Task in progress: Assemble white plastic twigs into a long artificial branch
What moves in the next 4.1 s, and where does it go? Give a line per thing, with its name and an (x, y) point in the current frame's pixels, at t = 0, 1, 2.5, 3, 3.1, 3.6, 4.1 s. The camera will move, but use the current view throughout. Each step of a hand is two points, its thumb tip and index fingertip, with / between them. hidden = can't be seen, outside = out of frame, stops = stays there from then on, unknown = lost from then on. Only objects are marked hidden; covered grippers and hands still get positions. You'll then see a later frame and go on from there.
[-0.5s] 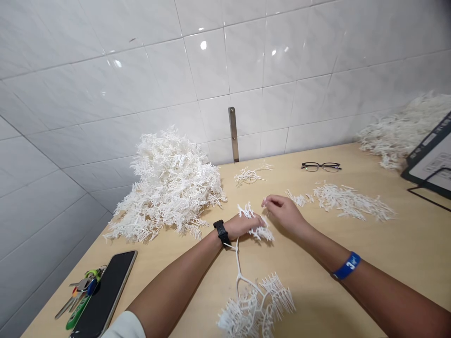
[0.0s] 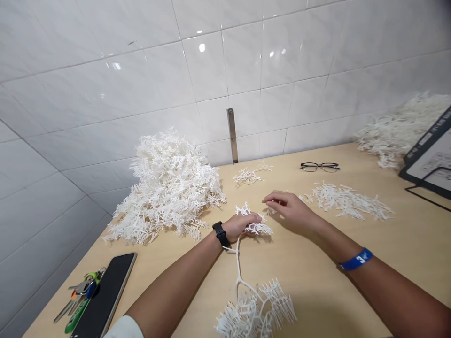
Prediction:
white plastic branch with twig clusters: (240, 280) (239, 277) (250, 268) (249, 270) (249, 271) (251, 284) (252, 285)
left hand: (262, 219)/(257, 224) (264, 219)/(257, 226) (260, 208)/(256, 212) (262, 211)/(257, 220) (262, 212)/(255, 221) (260, 218)/(248, 224) (254, 214)/(242, 221)
right hand: (265, 203)/(262, 206) (259, 203)/(264, 210) (254, 215)/(263, 223) (256, 220)/(267, 224) (255, 221)/(266, 225) (260, 225)/(265, 231) (262, 223)/(265, 228)

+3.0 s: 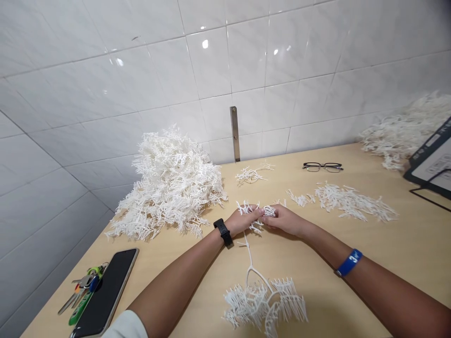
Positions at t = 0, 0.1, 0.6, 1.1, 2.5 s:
white plastic branch with twig clusters: (252, 269) (252, 269) (253, 282) (254, 283) (257, 274)
left hand: (265, 210)/(260, 219) (265, 211)/(258, 219) (263, 217)/(251, 222) (258, 213)/(245, 220) (262, 211)/(252, 219)

